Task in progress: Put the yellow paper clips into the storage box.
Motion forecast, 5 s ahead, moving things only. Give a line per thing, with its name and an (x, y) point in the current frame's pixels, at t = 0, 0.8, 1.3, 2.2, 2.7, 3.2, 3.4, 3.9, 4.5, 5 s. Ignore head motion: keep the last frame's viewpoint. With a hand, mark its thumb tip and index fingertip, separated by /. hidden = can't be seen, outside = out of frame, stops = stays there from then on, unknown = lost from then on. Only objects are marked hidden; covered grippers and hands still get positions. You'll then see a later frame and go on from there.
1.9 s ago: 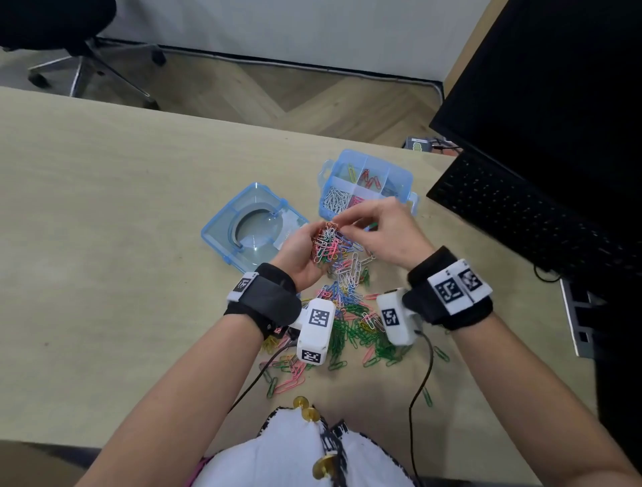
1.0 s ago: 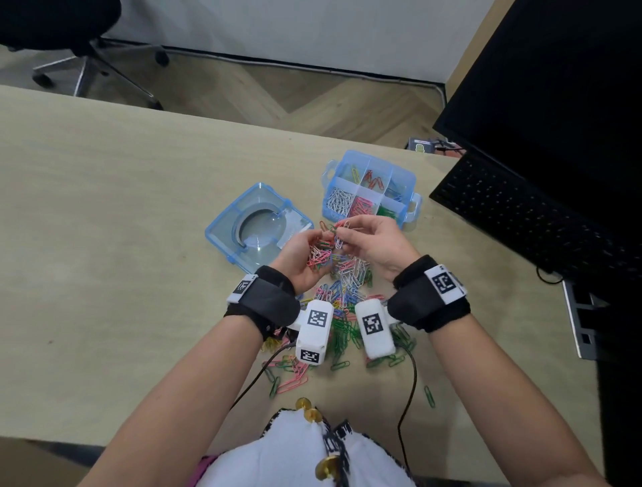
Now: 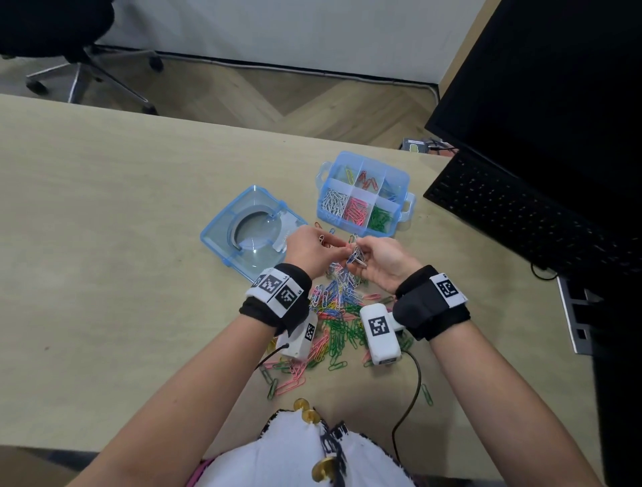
bunch of mixed-color paper clips: (331, 247) (329, 263) (325, 255) (308, 245) (301, 239) (317, 238) (320, 241) (315, 248) (311, 239) (314, 238)
left hand: (352, 246)/(345, 243) (340, 249)/(346, 248) (333, 241)/(338, 246) (315, 232)/(316, 240) (314, 232)/(315, 239) (342, 239)/(338, 246) (344, 245)/(343, 252) (320, 223)/(339, 232) (314, 218)/(338, 221) (318, 218)/(342, 222)
right hand: (356, 242)/(352, 245) (349, 240)/(345, 226) (361, 226)/(349, 223) (329, 203)/(326, 205) (372, 211)/(368, 211) (333, 227)/(332, 229) (333, 234)/(335, 235) (357, 204)/(354, 199) (331, 237)/(327, 226) (327, 231)/(327, 223)

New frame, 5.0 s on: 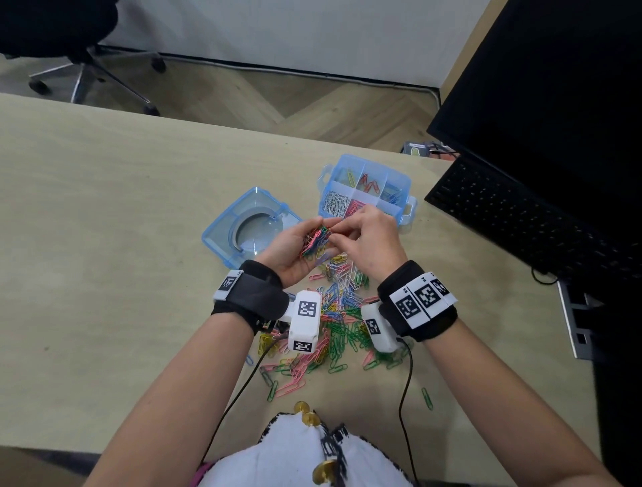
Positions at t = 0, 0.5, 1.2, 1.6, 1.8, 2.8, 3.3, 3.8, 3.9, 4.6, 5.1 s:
bunch of mixed-color paper clips: (316, 240) (314, 244) (310, 242) (310, 240) (312, 237) (316, 243) (313, 249) (316, 248) (319, 248) (349, 251) (358, 254)
left hand: (320, 220)/(343, 224) (320, 226)/(341, 226) (317, 222)/(339, 226) (318, 217)/(341, 219) (317, 216)/(338, 214) (324, 232)/(347, 221) (322, 238)/(344, 229) (321, 238)/(343, 232) (322, 239)/(344, 235) (339, 220)/(356, 222) (331, 230)/(347, 226)
right hand: (329, 233)/(329, 226) (336, 240)/(336, 237) (340, 239)/(341, 239) (369, 227)/(362, 216) (333, 223)/(332, 232) (330, 224)/(329, 223) (394, 191)/(400, 200) (377, 166)/(372, 168) (366, 178)/(357, 181) (347, 232)/(332, 232) (360, 232)/(349, 238)

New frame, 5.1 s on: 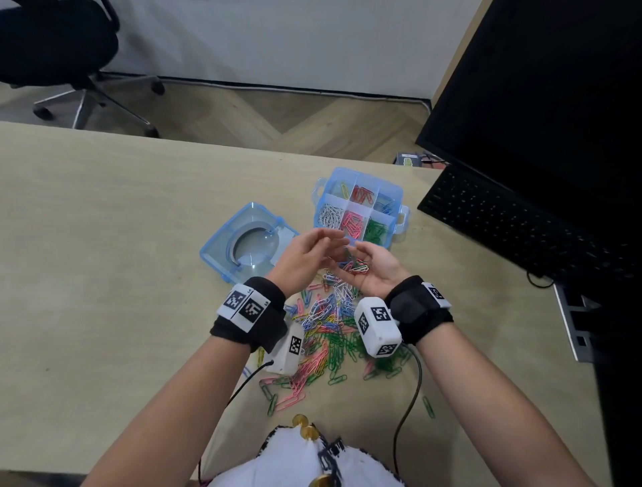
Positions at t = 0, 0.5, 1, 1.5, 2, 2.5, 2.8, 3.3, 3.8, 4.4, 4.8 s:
bunch of mixed-color paper clips: (353, 264) (347, 255) (327, 261) (330, 264) (331, 257) (331, 256) (332, 258) (314, 260) (314, 259) (317, 259) (324, 252)
left hand: (325, 241)/(341, 237) (321, 251)/(328, 257) (320, 247)/(332, 249) (329, 247)/(347, 248) (329, 243)/(349, 241) (328, 245)/(347, 244) (330, 243)/(349, 245) (312, 248)/(331, 244) (312, 246)/(332, 244) (316, 248)/(336, 245) (316, 238)/(338, 238)
right hand: (354, 243)/(343, 249) (347, 232)/(329, 237) (346, 258)/(328, 244) (352, 251)/(330, 238) (349, 255)/(347, 244) (352, 250)/(351, 247) (355, 245)/(345, 240) (375, 224)/(373, 224) (376, 192)/(374, 195) (388, 221)/(385, 210) (340, 245)/(336, 238)

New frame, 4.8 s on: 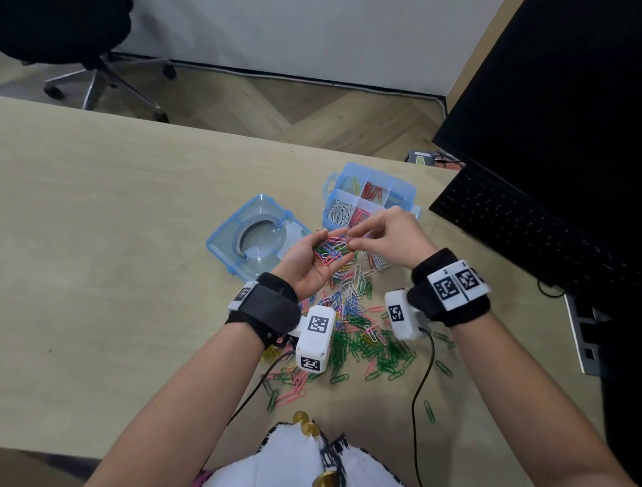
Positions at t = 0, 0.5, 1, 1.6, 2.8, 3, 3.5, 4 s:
right hand: (349, 243)/(346, 235) (363, 237)/(362, 228) (336, 246)/(343, 246) (363, 223)/(370, 230) (384, 195)/(385, 195) (368, 190)/(366, 186) (336, 245)/(336, 242) (337, 237)/(340, 244)

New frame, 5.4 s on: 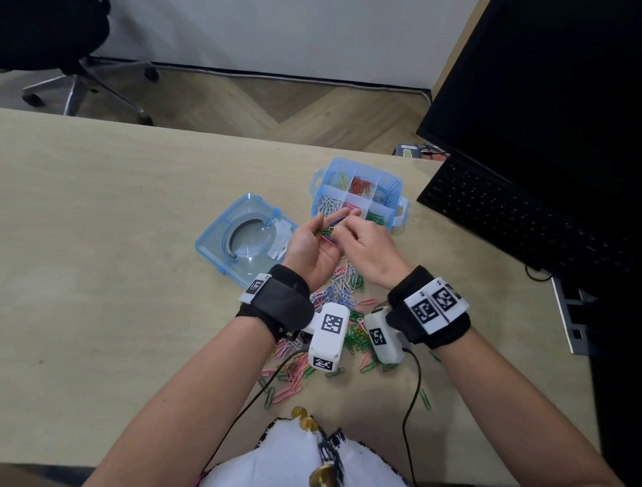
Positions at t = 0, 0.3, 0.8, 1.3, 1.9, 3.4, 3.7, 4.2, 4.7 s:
left hand: (323, 217)/(352, 215) (328, 220)/(356, 218) (322, 223)/(347, 220) (311, 224)/(336, 221) (317, 220)/(335, 220) (321, 219)/(327, 224) stops
right hand: (336, 229)/(335, 244) (333, 236)/(337, 239) (375, 208)/(382, 223) (365, 199)/(360, 197) (336, 228)/(324, 219) (383, 210)/(383, 209) (384, 218)/(382, 215) (376, 223)/(376, 218) (372, 233)/(374, 224)

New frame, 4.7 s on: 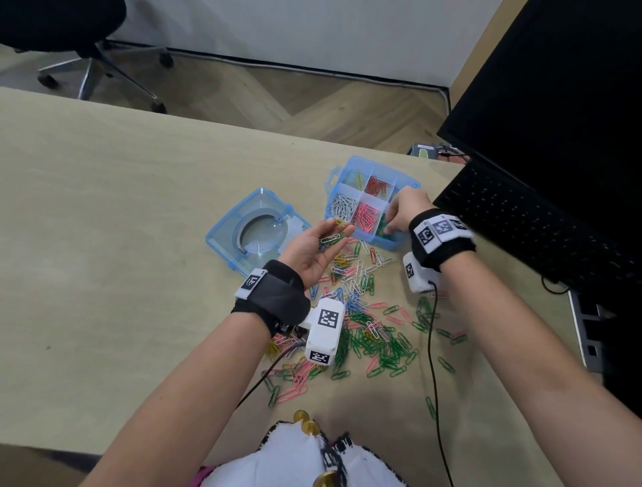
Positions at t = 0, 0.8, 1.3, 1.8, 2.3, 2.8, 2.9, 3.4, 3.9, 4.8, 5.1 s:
bunch of mixed-color paper clips: (332, 236) (333, 236) (332, 238) (333, 239) (338, 238) (343, 239) (342, 240) (336, 230) (349, 240) (341, 250) (346, 254)
left hand: (335, 223)/(343, 227) (335, 223)/(341, 227) (335, 225)/(342, 229) (335, 226)/(343, 229) (341, 224)/(348, 228) (348, 224)/(354, 227) (347, 224)/(352, 227) (327, 219)/(351, 217) (345, 223)/(365, 228) (340, 243)/(358, 235) (342, 245)/(360, 241)
right hand: (385, 235)/(388, 226) (393, 224)/(396, 222) (401, 208)/(396, 201) (399, 223)/(393, 217) (413, 182)/(416, 185) (356, 218)/(353, 220) (350, 224)/(352, 220) (359, 182)/(359, 174) (358, 232)/(355, 226) (352, 250)/(348, 239) (360, 257)/(357, 246)

